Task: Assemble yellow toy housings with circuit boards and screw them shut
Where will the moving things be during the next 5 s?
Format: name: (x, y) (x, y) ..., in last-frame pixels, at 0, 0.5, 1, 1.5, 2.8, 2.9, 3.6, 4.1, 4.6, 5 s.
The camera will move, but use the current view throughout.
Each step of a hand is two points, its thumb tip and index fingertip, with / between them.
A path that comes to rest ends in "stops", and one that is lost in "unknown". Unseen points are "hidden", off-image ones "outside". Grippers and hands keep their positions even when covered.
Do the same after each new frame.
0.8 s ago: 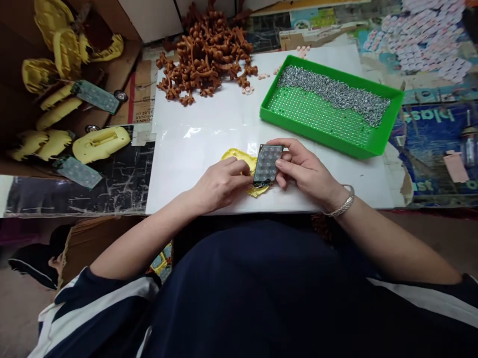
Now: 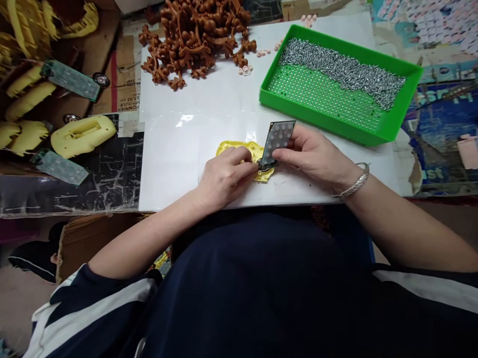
green circuit board: (277, 144) (271, 143) (265, 140) (254, 149) (245, 161) stops
left hand: (257, 170)/(256, 172) (248, 177)/(257, 170) (249, 176)/(256, 169) (249, 179)/(257, 170) (245, 181)/(217, 122) (244, 180)/(216, 121) (246, 180)/(218, 122) (247, 182)/(223, 125) stops
right hand: (265, 157)/(263, 146) (264, 154)/(258, 141) (259, 151)/(255, 132) (253, 156)/(245, 140) (251, 173)/(241, 156) (251, 172)/(241, 157) (250, 174)/(241, 160) (252, 172)/(241, 163) stops

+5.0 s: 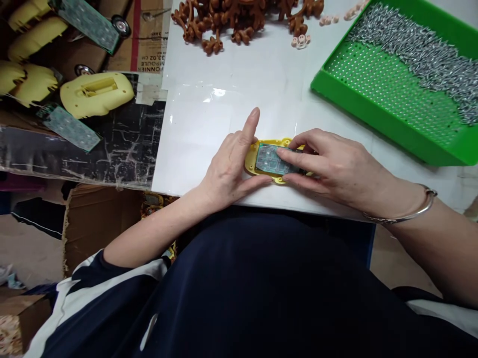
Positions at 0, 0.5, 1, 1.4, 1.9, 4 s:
yellow toy housing: (275, 160) (275, 160) (282, 161) (281, 161) (285, 161) (296, 162)
green circuit board: (276, 160) (279, 162) (282, 162) (281, 162) (286, 162) (298, 162)
left hand: (282, 183)/(271, 109) (275, 177)/(274, 156) (268, 167)/(273, 158) (266, 168)/(273, 158) (274, 174)/(283, 163) (285, 170)/(305, 161)
right hand: (285, 174)/(272, 161) (282, 176)/(274, 154) (300, 183)/(310, 158) (303, 179)/(304, 174) (308, 174)/(304, 175) unknown

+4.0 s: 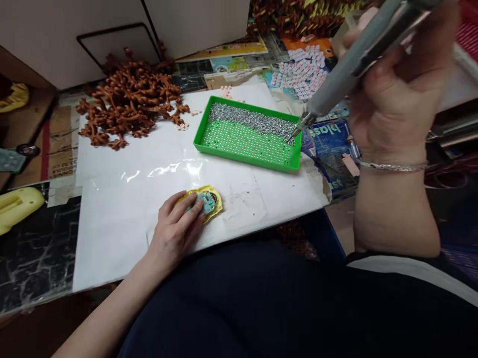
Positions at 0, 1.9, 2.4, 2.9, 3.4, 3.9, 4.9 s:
yellow toy housing: (202, 205) (224, 204) (223, 204) (223, 203) (223, 205) (221, 206) (215, 206)
green circuit board: (203, 204) (228, 203) (227, 203) (227, 202) (227, 204) (220, 206) (214, 205)
grey electric screwdriver: (362, 55) (289, 151) (276, 148) (289, 148) (351, 111) (401, 76) hidden
left hand: (199, 213)/(205, 202) (225, 211)/(229, 201) (226, 210)/(228, 201) (226, 210)/(229, 200) (223, 213)/(230, 200) (208, 216)/(212, 206) (203, 202)/(205, 196)
right hand: (340, 61)/(317, 32) (222, 167)/(262, 142) (219, 172)/(236, 154) (220, 178)/(236, 156) (301, 119)/(329, 98) (320, 112)/(339, 92) unknown

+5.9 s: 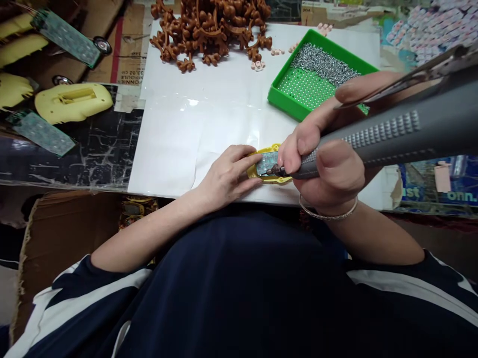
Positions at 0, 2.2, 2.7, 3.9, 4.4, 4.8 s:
yellow toy housing: (273, 165) (260, 148) (260, 148) (254, 159) stops
green circuit board: (270, 163) (260, 147) (260, 147) (257, 159) stops
grey electric screwdriver: (388, 131) hidden hidden outside stops
brown plastic antler piece: hidden (183, 73) (236, 92) (286, 150) (278, 151) (280, 158)
left hand: (262, 179)/(266, 160) (188, 88)/(182, 79) (221, 83)/(225, 103) (251, 177)/(261, 159) stops
right hand: (309, 151)/(352, 99) (392, 108)/(438, 98) (325, 132)/(323, 126) (276, 157)/(275, 138) (270, 158)/(263, 147) (278, 148)/(275, 144)

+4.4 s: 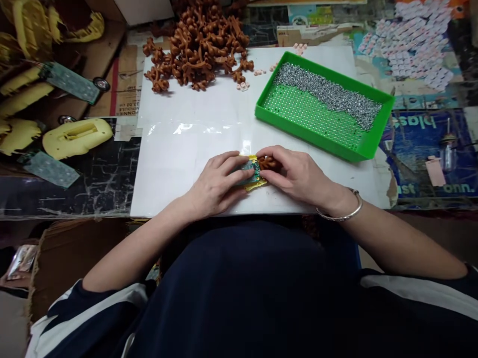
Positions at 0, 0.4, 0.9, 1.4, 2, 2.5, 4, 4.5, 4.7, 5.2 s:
yellow toy housing: (248, 173) (246, 173) (247, 172) (246, 174) (56, 258) (72, 304) hidden hidden hidden hidden
green circuit board: (250, 173) (250, 172) (251, 172) (249, 172) (64, 255) hidden hidden hidden hidden hidden
brown plastic antler piece: (269, 164) (271, 171) (271, 174) (269, 164) (34, 229) hidden hidden hidden hidden hidden
yellow toy housing: (78, 138) (78, 138) (78, 138) (78, 138) (78, 138) (78, 138) (238, 131) (216, 147) (225, 177) (225, 177)
green circuit board: (52, 169) (52, 169) (52, 169) (52, 169) (52, 169) (52, 169) (241, 198) (230, 191) (233, 192) (233, 123)
small round speaker: (66, 120) (66, 120) (66, 120) (66, 120) hidden hidden (266, 188) (246, 178) (245, 177) (267, 145)
left hand: (246, 191)/(255, 174) (245, 192)/(254, 174) (246, 193)/(255, 175) (246, 193)/(253, 174) (98, 241)/(42, 247) (78, 231)/(21, 229) (224, 123)/(232, 118) (206, 173)/(219, 160) (217, 200)/(236, 196) (227, 130)/(223, 136)
right hand: (262, 171)/(254, 162) (268, 162)/(265, 157) (261, 160)/(261, 163) (261, 173)/(265, 169) (277, 161)/(276, 158) (269, 162)/(268, 162) (256, 187)/(245, 178) (254, 189)/(247, 183) (246, 183)/(243, 178) (263, 147)/(263, 151)

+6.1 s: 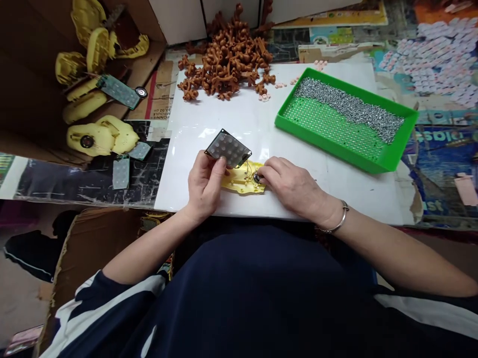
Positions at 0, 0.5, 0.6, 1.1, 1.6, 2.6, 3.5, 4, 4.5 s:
yellow toy housing: (243, 179) (243, 179) (243, 179) (255, 179) (244, 176) (248, 174) stops
green circuit board: (229, 149) (229, 150) (229, 149) (267, 153) (277, 166) (273, 162) (269, 160) (260, 162) (251, 171)
left hand: (224, 159)/(223, 163) (227, 159)/(226, 162) (227, 159)/(227, 162) (266, 181)/(259, 159) (252, 184)/(252, 188) (252, 190)/(261, 183) (252, 189)/(261, 183) (255, 189)/(261, 184) (241, 188)/(234, 153)
right hand: (263, 175)/(260, 178) (262, 174)/(258, 182) (262, 176)/(258, 181) (263, 159)/(262, 160) (270, 171)/(277, 176) (272, 165)/(269, 163) (266, 163)/(269, 167) (263, 162)/(264, 165) (252, 166)/(252, 166)

